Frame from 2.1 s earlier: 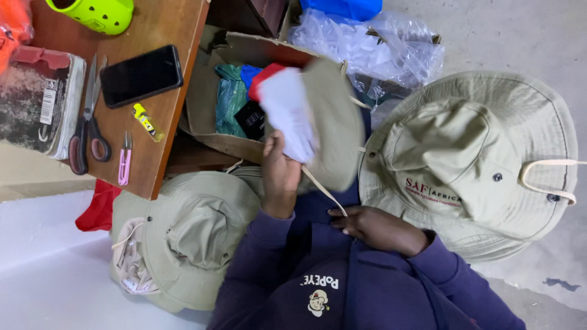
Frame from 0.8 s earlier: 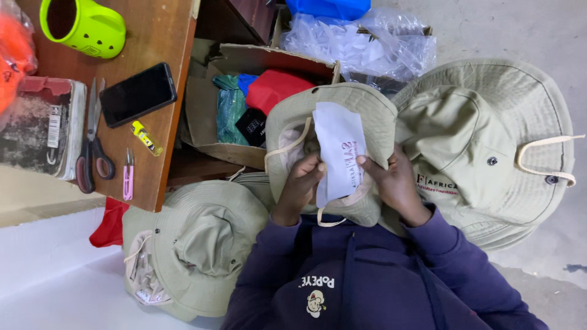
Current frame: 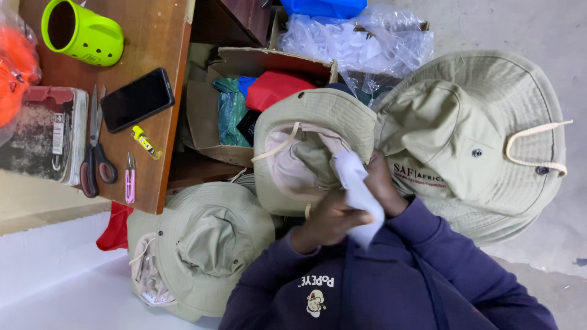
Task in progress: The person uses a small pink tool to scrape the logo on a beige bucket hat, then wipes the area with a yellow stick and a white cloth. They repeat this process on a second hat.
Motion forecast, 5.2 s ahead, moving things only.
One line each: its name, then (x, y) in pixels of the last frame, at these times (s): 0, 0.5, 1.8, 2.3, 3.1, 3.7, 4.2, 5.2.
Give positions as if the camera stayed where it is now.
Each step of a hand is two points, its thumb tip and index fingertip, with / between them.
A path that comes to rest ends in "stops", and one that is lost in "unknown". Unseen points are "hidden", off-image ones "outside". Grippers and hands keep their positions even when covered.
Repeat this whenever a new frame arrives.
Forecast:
beige bucket hat: (314, 151) (315, 153) (307, 183) (305, 177) (328, 137) (317, 137) (315, 134) (328, 172)
white backing sheet: (359, 197) (309, 151) (335, 206) (330, 201) (312, 187) (298, 169) (318, 169) (195, 239)
left hand: (356, 213)/(356, 206) (320, 172)/(312, 161) (338, 205)/(333, 187) (326, 199)/(328, 183) (316, 207)/(314, 210) (321, 181)/(317, 184) (333, 185)/(322, 196) (250, 237)/(249, 235)
right hand: (342, 161)/(344, 151) (349, 147)/(335, 148) (335, 195)/(335, 195) (327, 193)/(331, 191) (341, 138)/(339, 141) (322, 168)/(329, 153) (329, 172)/(332, 169) (352, 204)/(353, 181)

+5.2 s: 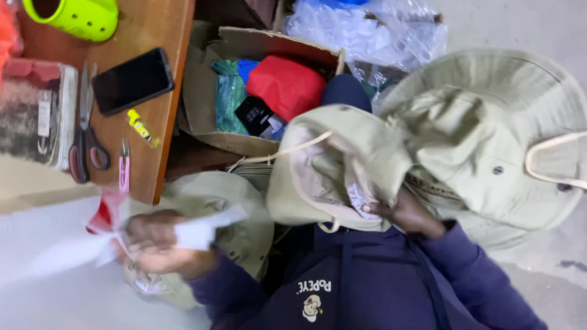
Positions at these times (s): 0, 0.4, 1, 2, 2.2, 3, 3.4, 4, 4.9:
beige bucket hat: (338, 167) (332, 159) (247, 230) (147, 243) stops
white backing sheet: (194, 233) (313, 176) (256, 193) (179, 184) (289, 133) (334, 19) (376, 38) stops
beige bucket hat: (482, 142) (482, 142) (482, 142) (482, 142) (482, 142) (444, 205) (441, 193) (373, 151) (423, 172)
left hand: (250, 228)/(249, 226) (317, 187)/(326, 166) (245, 200)/(243, 205) (184, 213)/(191, 182) (305, 133)/(310, 141) (313, 7)/(310, 37) (355, 112)/(372, 121) (296, 128)/(296, 111) (358, 155)/(364, 176)
right hand: (359, 202)/(361, 177) (357, 192)/(372, 177) (355, 209)/(345, 186) (365, 210)/(355, 201) (430, 163)/(440, 152) (422, 251)/(446, 217) (426, 200)/(435, 164) (544, 177)/(535, 146) (443, 182)/(444, 152)

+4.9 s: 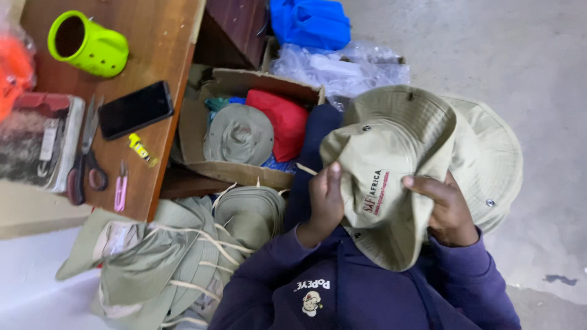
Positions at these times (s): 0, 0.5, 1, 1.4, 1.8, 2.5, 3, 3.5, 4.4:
beige bucket hat: (387, 174) (371, 175) (370, 172) (380, 176) (380, 173) (385, 172) stops
pink thread snips: (121, 188) (121, 188) (194, 171) (350, 186) (351, 183) (360, 189) (360, 187) (356, 191) (366, 187)
left hand: (333, 166)/(341, 186) (173, 185)/(177, 173) (176, 196)/(179, 186) (354, 195)/(355, 175) (350, 192)/(356, 176) (353, 197)/(365, 182) (354, 195)/(364, 186) (354, 203)/(362, 183) (362, 198)/(371, 183)
right hand: (409, 186)/(406, 161) (380, 205)/(378, 178) (384, 184)/(383, 166) (385, 193)/(387, 171) (380, 193)/(380, 169) (373, 188)/(380, 165) (371, 189)/(378, 170) (376, 184)/(379, 165) (378, 189)/(382, 172)

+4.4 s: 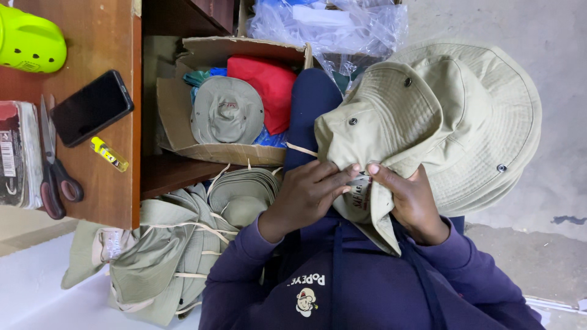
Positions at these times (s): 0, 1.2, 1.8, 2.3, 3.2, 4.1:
left hand: (351, 187)/(361, 169) (335, 188)/(347, 170) (340, 188)/(351, 171) (340, 185)/(347, 167) (348, 190)/(350, 169) (343, 187)/(351, 169)
right hand: (370, 171)/(374, 149) (380, 171)/(374, 159) stops

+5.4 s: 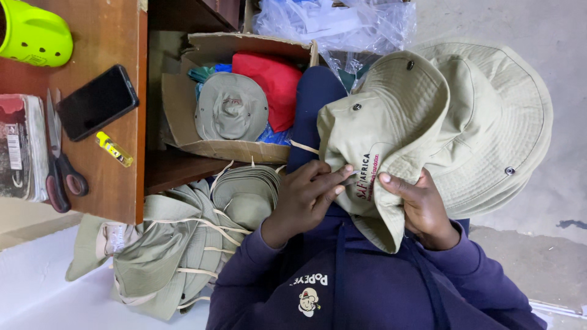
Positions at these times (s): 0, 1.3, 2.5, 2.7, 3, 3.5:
right hand: (379, 174)/(379, 159) (377, 172)/(376, 158) (371, 183)/(374, 166) (375, 184)/(377, 169) (373, 185)/(375, 171) (374, 188)/(377, 179)

